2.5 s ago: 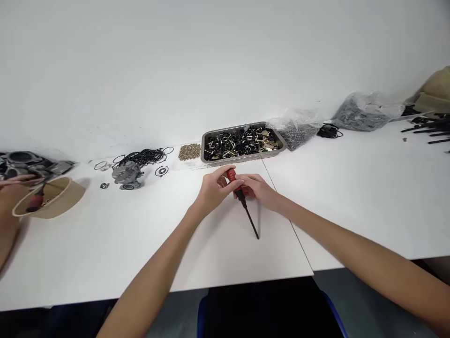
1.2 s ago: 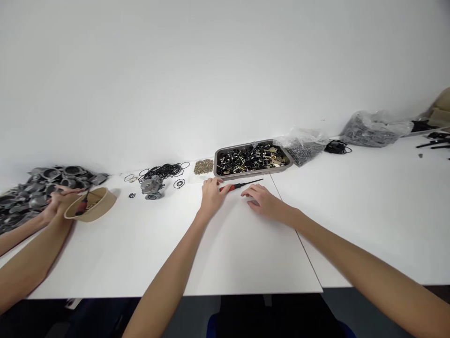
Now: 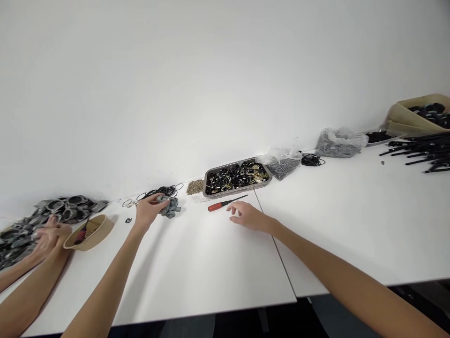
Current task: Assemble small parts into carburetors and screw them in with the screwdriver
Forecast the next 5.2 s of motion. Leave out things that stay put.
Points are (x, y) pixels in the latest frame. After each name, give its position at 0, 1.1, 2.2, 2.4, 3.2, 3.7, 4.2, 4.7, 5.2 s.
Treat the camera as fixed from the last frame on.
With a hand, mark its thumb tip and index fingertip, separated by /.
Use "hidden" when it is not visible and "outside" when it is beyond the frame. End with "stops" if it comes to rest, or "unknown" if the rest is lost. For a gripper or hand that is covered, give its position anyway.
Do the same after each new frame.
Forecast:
right hand: (233, 217)/(229, 213) (221, 236)/(225, 220) (251, 169)/(249, 169) (251, 169)/(250, 169) (218, 189)/(217, 188) (215, 198)/(212, 197) (237, 180)/(230, 176) (235, 179)/(232, 180) (230, 182)/(227, 183)

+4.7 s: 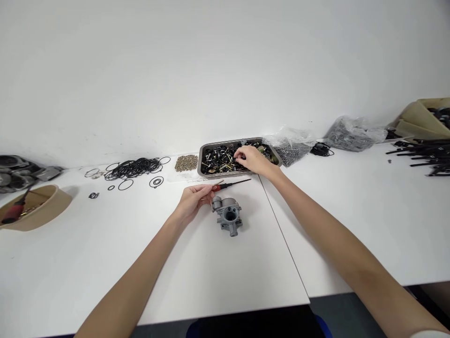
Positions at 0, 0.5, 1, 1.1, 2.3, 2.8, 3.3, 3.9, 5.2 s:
thin brass shaft: (217, 184) (217, 184) (216, 183) (217, 184) (214, 183) (212, 185) (211, 183) (209, 181) (205, 186)
black plastic lever: hidden hidden hidden hidden (223, 178) (221, 181) (218, 185) (215, 181) (198, 177)
left hand: (213, 186)/(215, 189) (212, 185)/(214, 191) (211, 185)/(214, 190) (211, 184)/(213, 192) (208, 181)/(213, 187) (209, 181)/(210, 192) (211, 183)/(213, 193) (209, 184)/(207, 176) (202, 179)/(198, 187)
right hand: (238, 159)/(234, 160) (233, 162)/(229, 162) (235, 163)/(230, 165) (232, 164)/(227, 164) (225, 172)/(220, 171) (227, 172)/(217, 171) (225, 178)/(213, 175) (217, 180)/(213, 172) (227, 195)/(224, 195)

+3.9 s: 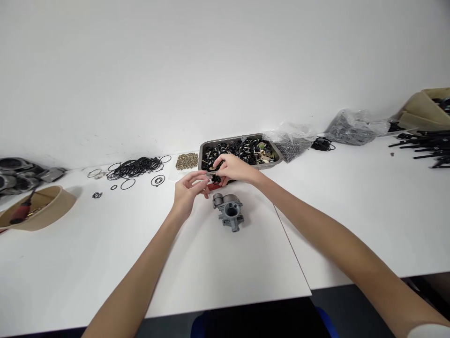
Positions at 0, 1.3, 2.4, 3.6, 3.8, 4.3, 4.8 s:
gray metal carburetor: (229, 211) (235, 211) (237, 200) stops
thin brass shaft: (210, 178) (206, 183) (223, 195) hidden hidden (238, 203) (238, 203)
black plastic lever: (216, 178) (199, 175) (213, 186) (225, 196) stops
left hand: (210, 181)/(208, 173) (202, 176)/(199, 184) (217, 186)/(211, 193) (224, 196)/(225, 198) (223, 196)/(227, 197) (223, 198)/(225, 195) (222, 199)/(222, 191)
right hand: (218, 177)/(213, 169) (227, 192)/(224, 191) (236, 183)/(235, 184) (235, 185)/(234, 187) stops

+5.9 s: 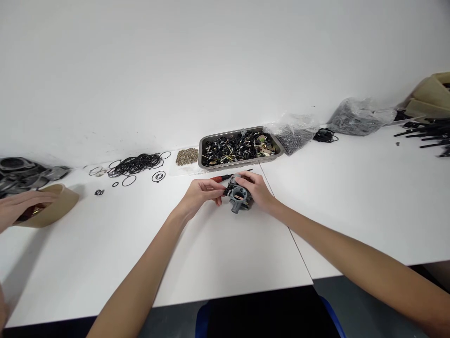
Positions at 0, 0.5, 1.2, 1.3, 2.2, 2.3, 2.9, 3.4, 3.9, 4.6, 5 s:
red-handled screwdriver: (226, 177) (226, 177) (226, 178) (226, 180) (164, 174) (161, 175) (162, 175) (162, 174) (164, 175) stops
gray metal carburetor: (239, 195) (240, 196) (235, 216) stops
thin brass shaft: (239, 197) (239, 197) (237, 218) stops
black plastic lever: (227, 191) (227, 192) (222, 218) stops
round brass plate: hidden hidden hidden hidden hidden hidden hidden hidden (230, 163) (236, 195) (235, 209)
left hand: (225, 192)/(225, 189) (219, 185)/(220, 185) (219, 188)/(220, 179) (220, 188)/(221, 182) (152, 166)/(155, 170) (150, 170)/(153, 172) (155, 174)/(155, 172) (156, 175)/(156, 172) stops
right hand: (236, 177)/(236, 182) (235, 179)/(233, 182) (223, 199)/(220, 202) (223, 199)/(219, 201) (222, 196)/(218, 202) (221, 197)/(217, 202) (217, 157)/(213, 159) (209, 166)/(212, 167) (222, 160)/(227, 164) (233, 196)/(229, 196) (237, 206)/(235, 210)

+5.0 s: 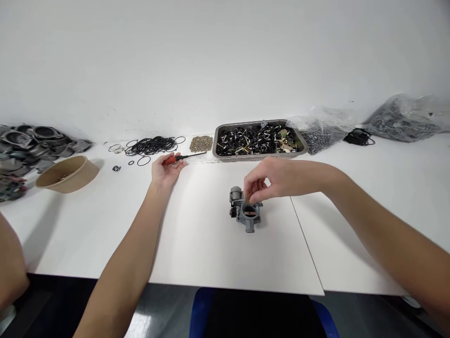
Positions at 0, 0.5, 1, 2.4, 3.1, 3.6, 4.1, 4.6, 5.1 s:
red-handled screwdriver: (180, 158) (181, 157) (180, 158) (175, 150) (213, 163) stops
left hand: (172, 156)/(172, 154) (172, 156)/(172, 154) (172, 156)/(173, 154) (163, 151)/(163, 148) (201, 156)/(203, 156) (200, 156)/(201, 158) (200, 156)/(202, 158) (201, 156)/(203, 158) (203, 150)/(206, 155)
right hand: (252, 200)/(249, 204) (254, 204)/(253, 210) (252, 209)/(258, 212) (241, 177)/(241, 180) (242, 178)/(242, 170) (245, 174)/(247, 175) (247, 175)/(251, 176) stops

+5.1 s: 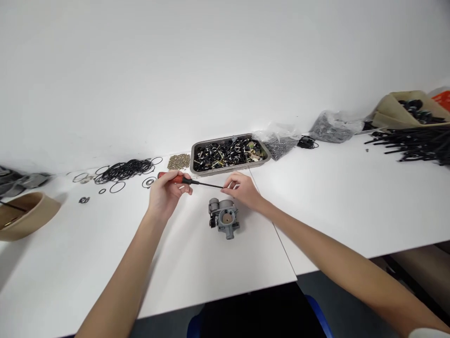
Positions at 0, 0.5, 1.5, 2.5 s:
red-handled screwdriver: (188, 181) (196, 160) (195, 186) (212, 196)
left hand: (179, 172)/(181, 176) (204, 142)/(202, 155) (209, 163)/(206, 177) (233, 179)/(228, 191)
right hand: (221, 190)/(226, 189) (220, 194)/(228, 190) (223, 240)/(208, 225) (223, 239)/(208, 225)

